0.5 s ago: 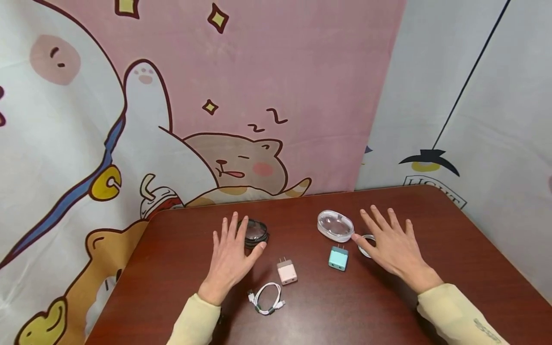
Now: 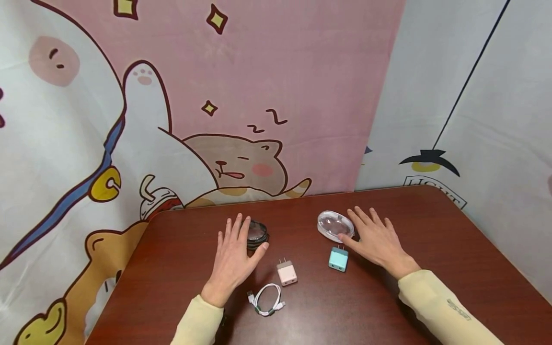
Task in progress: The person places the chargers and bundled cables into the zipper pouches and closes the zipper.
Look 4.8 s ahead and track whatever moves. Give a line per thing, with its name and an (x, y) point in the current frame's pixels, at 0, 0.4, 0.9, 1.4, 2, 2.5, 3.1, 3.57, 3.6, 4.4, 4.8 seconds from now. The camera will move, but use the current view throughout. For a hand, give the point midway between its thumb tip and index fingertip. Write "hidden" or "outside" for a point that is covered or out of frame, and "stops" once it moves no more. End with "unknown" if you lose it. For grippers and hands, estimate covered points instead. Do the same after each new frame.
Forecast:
clear pouch with white zipper: (336, 226) (336, 226) (334, 225) (328, 233) (321, 239) (317, 246) (317, 251) (318, 246) (318, 246) (315, 240) (310, 231)
right hand: (351, 223) (343, 227) (343, 225) (341, 230) (335, 236) (331, 241) (332, 236) (339, 227) (339, 227) (343, 227) (337, 219)

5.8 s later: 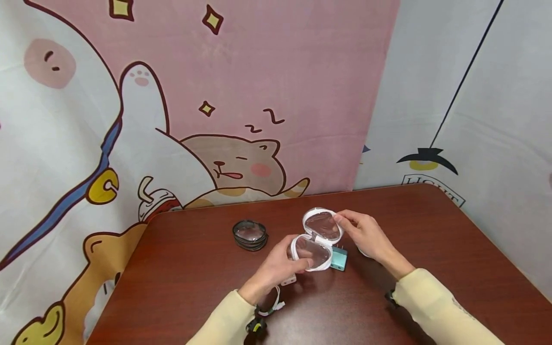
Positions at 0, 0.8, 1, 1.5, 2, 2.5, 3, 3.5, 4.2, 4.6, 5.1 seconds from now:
clear pouch with white zipper: (317, 241) (315, 254) (313, 254) (310, 244) (305, 236) (306, 235) (304, 234) (304, 235) stops
coiled white cable with yellow tie: hidden hidden hidden (370, 248) (370, 248) (370, 248) (367, 247) (356, 235) (323, 230) (326, 229) (328, 228)
left hand: (314, 250) (309, 232) (311, 237) (304, 233) (298, 229) (298, 228) (295, 227) (296, 228) (300, 232) (299, 236) (301, 237)
right hand: (340, 220) (328, 236) (325, 237) (342, 222) (380, 232) (381, 242) (382, 242) (373, 232) (341, 227) (343, 225) (345, 222)

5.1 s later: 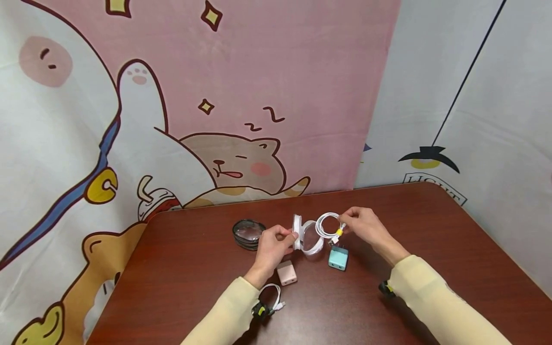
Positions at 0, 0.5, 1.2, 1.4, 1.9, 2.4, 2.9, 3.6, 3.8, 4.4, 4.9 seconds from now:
coiled white cable with yellow tie: (329, 227) (325, 227) (316, 233) (316, 237) (316, 237) (314, 235) (314, 238) stops
right hand: (346, 221) (342, 220) (329, 224) (326, 226) (327, 230) (326, 227) (327, 228) (340, 227) (342, 240) (341, 262) (345, 261)

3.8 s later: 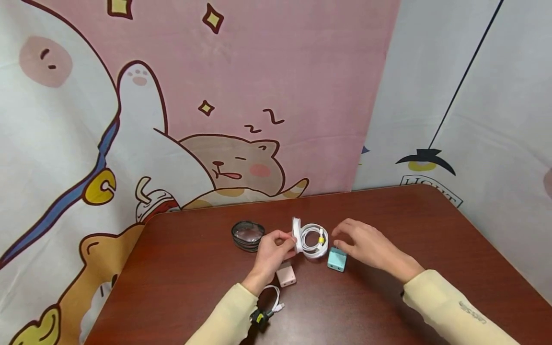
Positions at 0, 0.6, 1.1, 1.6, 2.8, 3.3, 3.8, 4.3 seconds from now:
teal charger: (336, 260) (336, 260) (336, 260) (344, 263) (317, 231) (309, 231) (309, 237) (312, 241)
right hand: (341, 241) (340, 263) (344, 262) (350, 265) (324, 232) (319, 233) (314, 238) (317, 240)

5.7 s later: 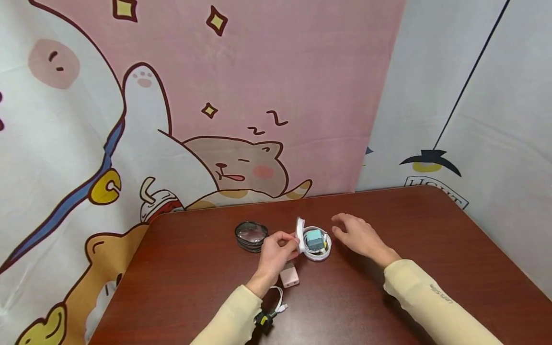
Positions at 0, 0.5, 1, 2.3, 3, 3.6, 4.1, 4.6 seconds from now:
teal charger: (315, 241) (315, 241) (315, 241) (316, 238) (311, 235) (313, 237) (309, 231) (309, 230)
left hand: (304, 241) (304, 241) (304, 241) (314, 242) (319, 247) (316, 249) (299, 230) (302, 227)
right hand: (338, 226) (340, 241) (339, 244) (332, 238) (325, 230) (327, 231) (324, 223) (325, 224)

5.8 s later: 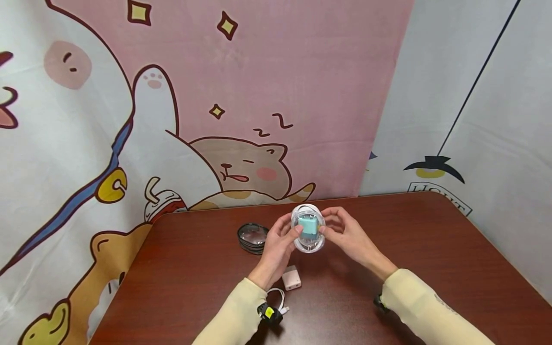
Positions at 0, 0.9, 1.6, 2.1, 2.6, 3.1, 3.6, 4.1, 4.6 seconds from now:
clear pouch with white zipper: (308, 229) (304, 233) (303, 244) (304, 256) (305, 260) (304, 263) (303, 258) (301, 253) (302, 249)
coiled white cable with yellow tie: (309, 235) (304, 239) (304, 248) (304, 260) (305, 264) (304, 267) (303, 261) (301, 257) (302, 253)
teal charger: (308, 227) (304, 229) (304, 240) (307, 253) (307, 257) (307, 261) (305, 255) (304, 252) (303, 247)
left hand: (306, 221) (308, 226) (310, 238) (314, 253) (314, 256) (314, 258) (313, 253) (309, 249) (307, 241)
right hand: (327, 222) (322, 225) (331, 218) (321, 232) (319, 242) (323, 248) (325, 239) (328, 240) (331, 241)

